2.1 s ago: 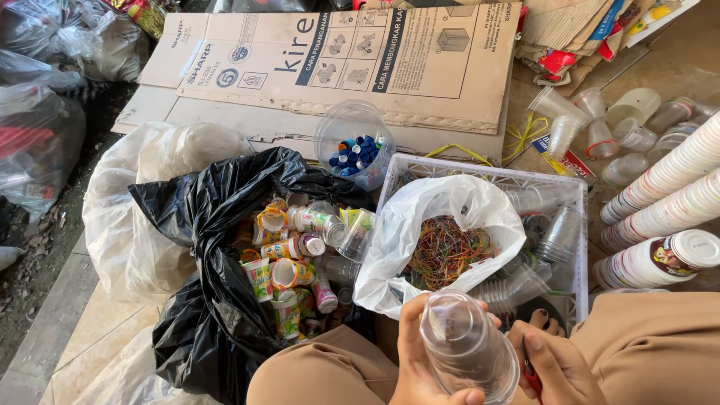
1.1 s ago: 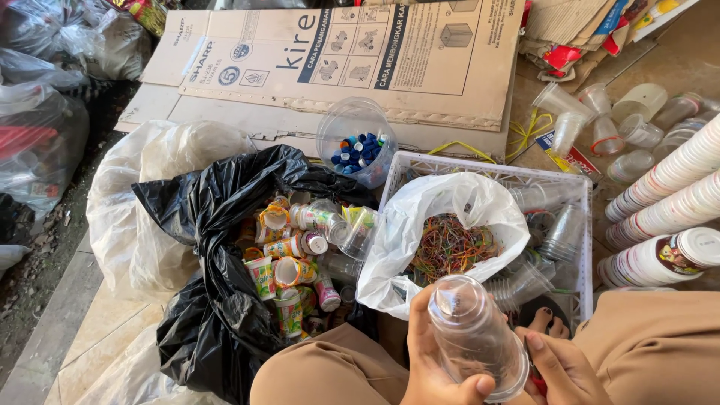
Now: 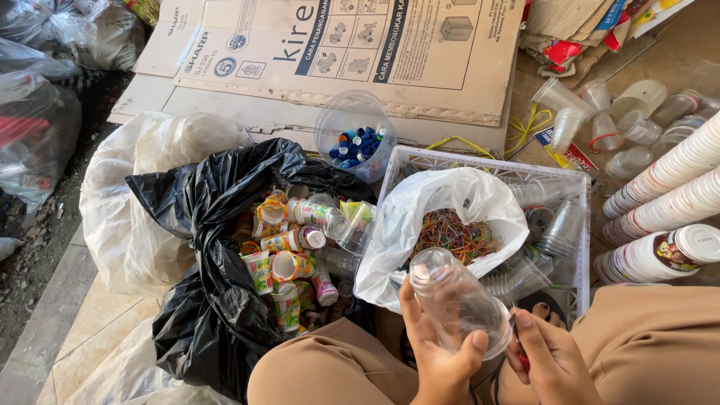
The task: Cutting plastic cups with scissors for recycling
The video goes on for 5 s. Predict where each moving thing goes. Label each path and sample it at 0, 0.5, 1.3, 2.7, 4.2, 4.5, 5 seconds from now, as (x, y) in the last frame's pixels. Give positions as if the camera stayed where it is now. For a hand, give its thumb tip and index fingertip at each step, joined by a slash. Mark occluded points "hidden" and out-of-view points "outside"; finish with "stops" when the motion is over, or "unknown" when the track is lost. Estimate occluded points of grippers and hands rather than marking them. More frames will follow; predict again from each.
clear plastic cup: (459, 303) (452, 294) (449, 286) (442, 294) (448, 279) (451, 275) (455, 279)
red-handled utility knife: (522, 356) (515, 345) (516, 366) (502, 345) (510, 345) (520, 341) (506, 340)
left hand: (479, 335)/(417, 271) (472, 320)/(412, 270) (471, 303)/(415, 268) (469, 308)/(403, 281) (452, 294)/(418, 267) (432, 275)/(447, 267) (435, 276)/(458, 274)
right hand: (523, 321)/(510, 350) (516, 312)/(506, 348) (506, 306)/(492, 309) (500, 306)/(485, 309) (505, 302)/(490, 310) (517, 297)/(498, 303) (506, 305)/(491, 296)

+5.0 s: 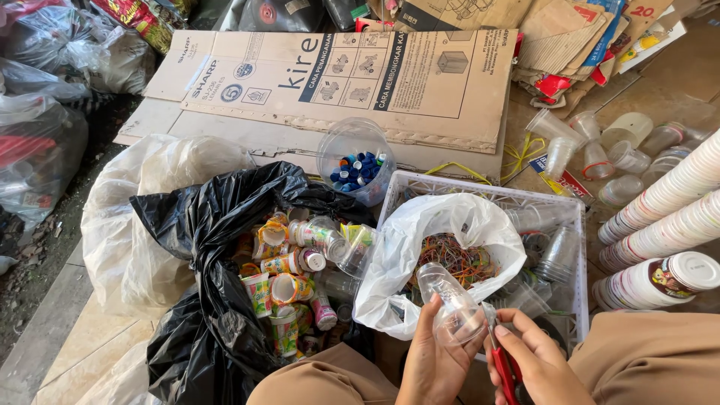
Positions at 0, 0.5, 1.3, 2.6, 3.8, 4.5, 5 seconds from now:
clear plastic cup: (452, 304) (443, 299) (441, 300) (433, 311) (435, 299) stops
red-handled utility knife: (503, 366) (509, 377) (505, 377) (496, 391) (498, 377) stops
left hand: (433, 301)/(455, 299) (440, 307)/(435, 282) (445, 314)/(427, 276) (437, 331)/(426, 277) (442, 317)/(418, 273) (446, 319)/(418, 272) (452, 316)/(417, 273)
right hand: (502, 330)/(488, 321) (503, 344)/(485, 334) (496, 344)/(476, 338) (486, 367)/(471, 352) (494, 344)/(477, 340) stops

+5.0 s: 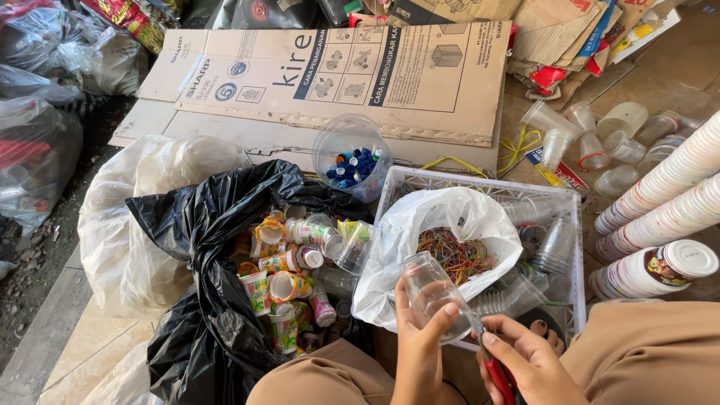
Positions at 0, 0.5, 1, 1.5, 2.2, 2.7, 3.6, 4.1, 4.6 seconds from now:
clear plastic cup: (436, 297) (428, 297) (404, 285) (412, 290) (429, 293) (436, 293) (439, 307) (438, 308) (417, 291)
red-handled utility knife: (497, 375) (491, 381) (520, 364) (489, 377) (496, 370) (498, 371) (504, 369) stops
left hand: (451, 312)/(416, 269) (442, 306)/(403, 271) (419, 293)/(387, 261) (441, 302)/(383, 262) (454, 312)/(402, 261) (460, 310)/(414, 263) (448, 320)/(427, 272) (447, 318)/(429, 274) (427, 298)/(396, 261)
right hand: (491, 342)/(473, 335) (485, 349)/(471, 336) (538, 312)/(529, 306) (481, 336)/(462, 350) (493, 334)/(468, 345) (489, 339)/(471, 347) (492, 361)/(495, 373) (487, 364)/(488, 370) (486, 357)/(487, 369)

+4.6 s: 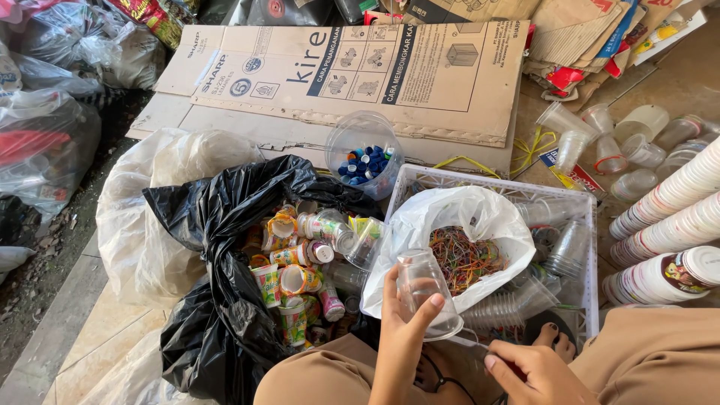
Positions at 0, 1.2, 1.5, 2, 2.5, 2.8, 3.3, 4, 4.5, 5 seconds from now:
clear plastic cup: (428, 295) (444, 303) (443, 303) (450, 303) (447, 301) (451, 303) (435, 296) (390, 278) (431, 288) (461, 306)
red-handled utility knife: (512, 371) (503, 386) (502, 387) (505, 382) (500, 378) (506, 383) (503, 376) (531, 303) (520, 356) (535, 395)
left hand: (438, 302)/(407, 264) (463, 320)/(420, 266) (462, 317)/(418, 267) (468, 310)/(428, 272) (462, 307)/(419, 272) (470, 311)/(426, 272) (455, 296)/(406, 268) (396, 274)/(374, 266) (412, 290)/(424, 268) (451, 313)/(449, 272)
right hand: (495, 363)/(495, 376) (497, 351)/(485, 368) (495, 354)/(483, 369) (498, 343)/(487, 361) (500, 346)/(483, 355) (495, 340)/(492, 361) (495, 336)/(496, 366) (487, 269)/(494, 266) (514, 308)/(504, 306) (531, 369)/(518, 371)

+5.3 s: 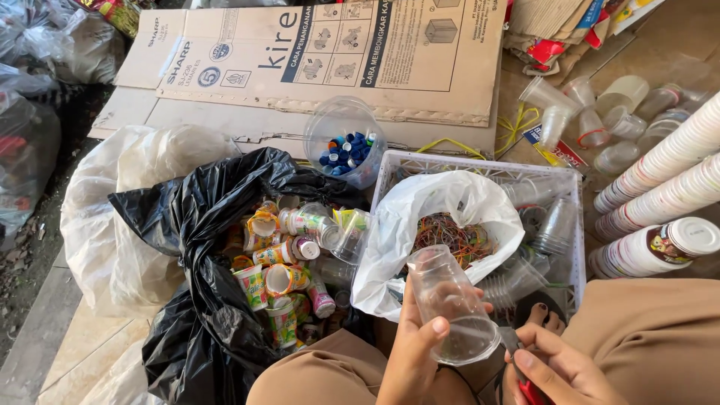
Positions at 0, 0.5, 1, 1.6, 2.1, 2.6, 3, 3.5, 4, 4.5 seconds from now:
clear plastic cup: (452, 305) (453, 305) (454, 302) (447, 297) (454, 297) (445, 299) (461, 325) (487, 306) (487, 310) (453, 298)
red-handled utility knife: (528, 386) (520, 389) (521, 388) (518, 383) (522, 379) (516, 377) (550, 378) (565, 364) (560, 364) (528, 384)
left hand: (445, 323)/(435, 259) (446, 323)/(436, 259) (451, 319)/(437, 254) (449, 308)/(412, 256) (455, 306)/(414, 257) (453, 310)/(406, 254) (479, 359)/(422, 270) (494, 329)/(484, 280) (492, 342)/(475, 276) (466, 344)/(448, 272)
right hand: (522, 362)/(506, 356) (517, 367)/(500, 355) (516, 364)/(499, 348) (509, 349)/(492, 344) (511, 340)/(497, 344) (514, 342)/(500, 350) (511, 378)/(512, 352) (522, 348)/(533, 335) (516, 359)/(522, 346) (522, 351)/(498, 347)

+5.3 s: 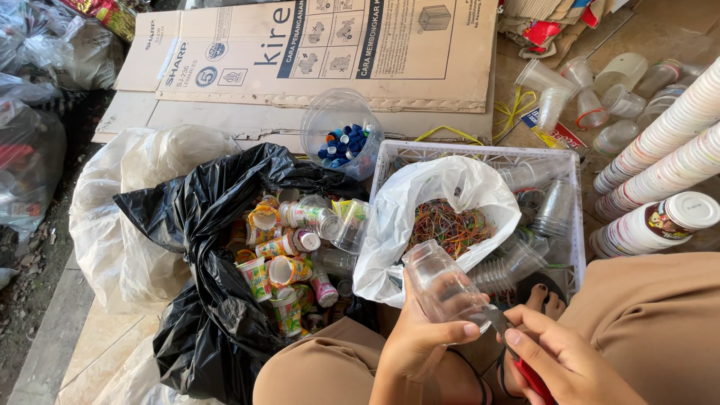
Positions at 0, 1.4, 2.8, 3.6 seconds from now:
clear plastic cup: (447, 289) (442, 285) (446, 275) (441, 274)
left hand: (466, 335)/(431, 252) (473, 323)/(422, 247) (472, 304)/(430, 251) (466, 295)/(410, 242)
right hand: (516, 339)/(494, 338) (508, 329)/(488, 329) (512, 319)/(494, 315) (503, 328)/(487, 323)

